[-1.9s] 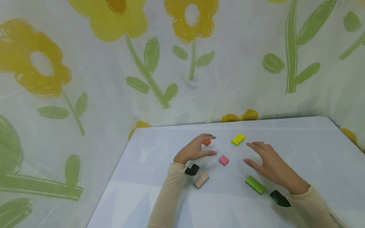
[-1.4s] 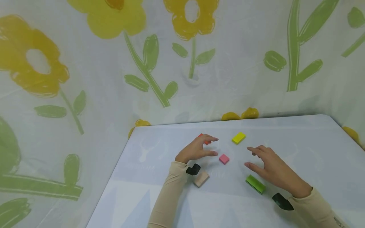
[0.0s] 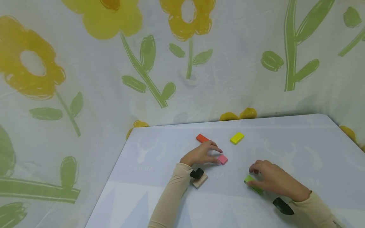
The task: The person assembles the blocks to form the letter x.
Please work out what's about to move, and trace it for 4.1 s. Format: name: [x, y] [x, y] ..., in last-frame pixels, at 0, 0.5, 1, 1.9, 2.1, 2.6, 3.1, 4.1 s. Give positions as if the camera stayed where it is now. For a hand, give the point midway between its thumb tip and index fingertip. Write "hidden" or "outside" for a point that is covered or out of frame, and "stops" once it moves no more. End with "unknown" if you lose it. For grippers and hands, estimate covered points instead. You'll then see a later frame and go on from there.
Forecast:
right hand: [248, 182] [250, 185] [252, 187] stops

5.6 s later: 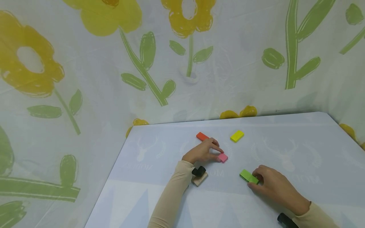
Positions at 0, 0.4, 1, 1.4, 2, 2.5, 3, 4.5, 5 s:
green rectangular block: [249, 177] [247, 176] [245, 174] [244, 173] [240, 171] [239, 170] [237, 169] [235, 167] [234, 166]
right hand: [250, 184] [249, 182] [247, 181] [244, 180] [241, 177] [240, 176] [238, 175] [235, 173] [234, 172]

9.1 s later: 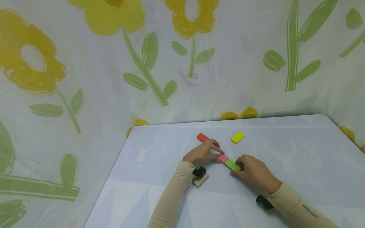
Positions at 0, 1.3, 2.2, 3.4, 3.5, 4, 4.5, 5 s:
right hand: [232, 173] [233, 166] [230, 165] stops

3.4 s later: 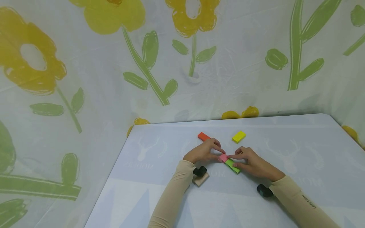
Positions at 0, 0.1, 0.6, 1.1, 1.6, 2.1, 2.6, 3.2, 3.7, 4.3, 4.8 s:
left hand: [223, 158] [223, 158] [223, 158] [223, 158] [223, 158] [221, 154] [213, 148] [204, 156] [200, 166] [200, 173] [200, 178]

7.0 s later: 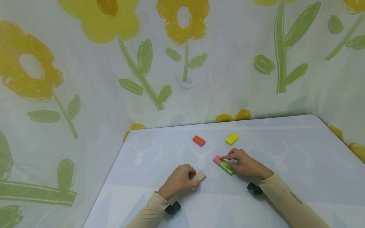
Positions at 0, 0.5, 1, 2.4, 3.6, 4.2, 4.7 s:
beige wooden block: [198, 179] [199, 177] [201, 175] [205, 171] [208, 168] [210, 167] [211, 167]
left hand: [196, 181] [198, 179] [200, 177] [204, 174] [206, 172] stops

